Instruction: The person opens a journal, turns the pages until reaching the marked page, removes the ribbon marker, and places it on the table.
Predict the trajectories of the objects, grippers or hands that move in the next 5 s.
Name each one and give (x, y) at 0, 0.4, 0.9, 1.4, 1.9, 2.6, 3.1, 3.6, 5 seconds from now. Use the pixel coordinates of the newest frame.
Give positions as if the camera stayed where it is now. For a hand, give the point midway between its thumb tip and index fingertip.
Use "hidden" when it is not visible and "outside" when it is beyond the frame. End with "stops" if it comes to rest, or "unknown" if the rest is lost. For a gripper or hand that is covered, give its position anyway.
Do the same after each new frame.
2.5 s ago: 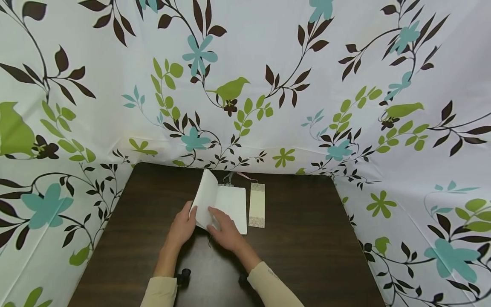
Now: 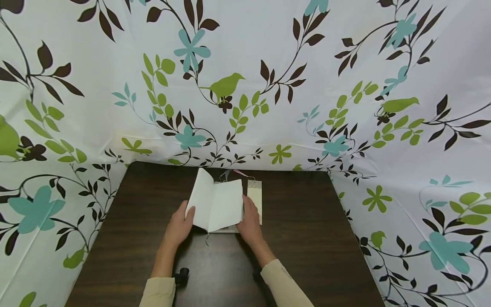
pale green bookmark with patterned ends: hidden (223, 200) (223, 200) (219, 205) (219, 205) (221, 204) (254, 199) (269, 201) (269, 202)
right hand: (234, 209) (212, 213) (201, 218) (225, 203) (220, 200) (226, 200) (260, 196) (277, 199) (214, 225)

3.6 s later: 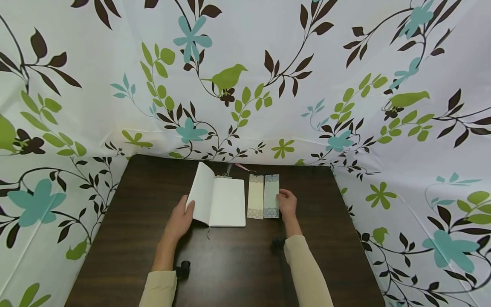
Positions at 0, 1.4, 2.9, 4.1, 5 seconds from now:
right hand: (279, 194) (216, 220) (224, 221) (216, 214) (222, 223)

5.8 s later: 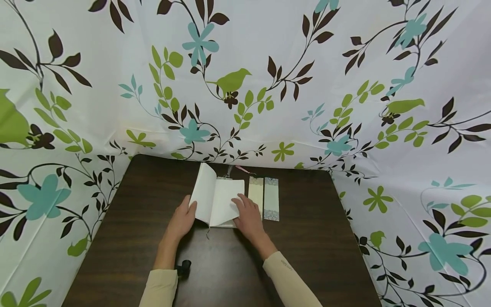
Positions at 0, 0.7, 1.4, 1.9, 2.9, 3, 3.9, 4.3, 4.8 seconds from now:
right hand: (231, 210) (206, 211) (215, 219) (222, 221) (225, 227) (226, 226) (203, 217) (210, 220) (220, 226)

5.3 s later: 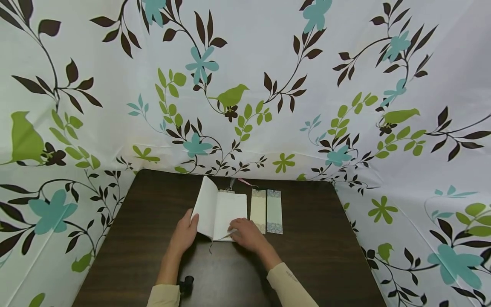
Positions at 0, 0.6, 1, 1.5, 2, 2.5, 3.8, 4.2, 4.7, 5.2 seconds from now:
pale yellow bookmark with patterned ends: hidden (226, 219) (226, 219) (223, 212) (222, 212) (221, 210) (285, 206) (289, 211) stops
right hand: (226, 237) (233, 215) (210, 224) (224, 216) (225, 219) (226, 212) (294, 208) (300, 213) (286, 212) (243, 222)

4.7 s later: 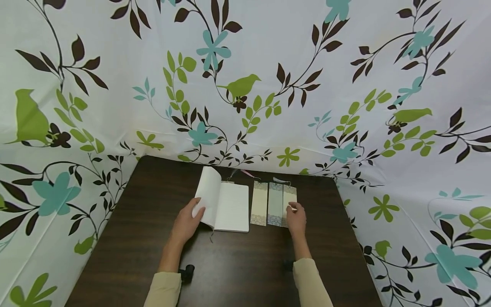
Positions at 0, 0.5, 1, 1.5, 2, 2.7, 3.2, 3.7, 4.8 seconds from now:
right hand: (288, 207) (245, 214) (225, 228) (229, 231) (236, 220) (206, 217) (221, 226) (226, 231) (229, 210)

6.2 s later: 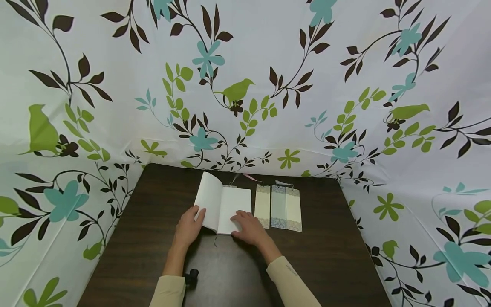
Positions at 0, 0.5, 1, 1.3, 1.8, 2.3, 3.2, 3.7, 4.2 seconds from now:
left hand: (196, 217) (196, 217) (197, 217) (200, 212) (195, 205) stops
right hand: (229, 229) (229, 230) (233, 233) (235, 225) (234, 209) (209, 218) (224, 227) (227, 227) (230, 232)

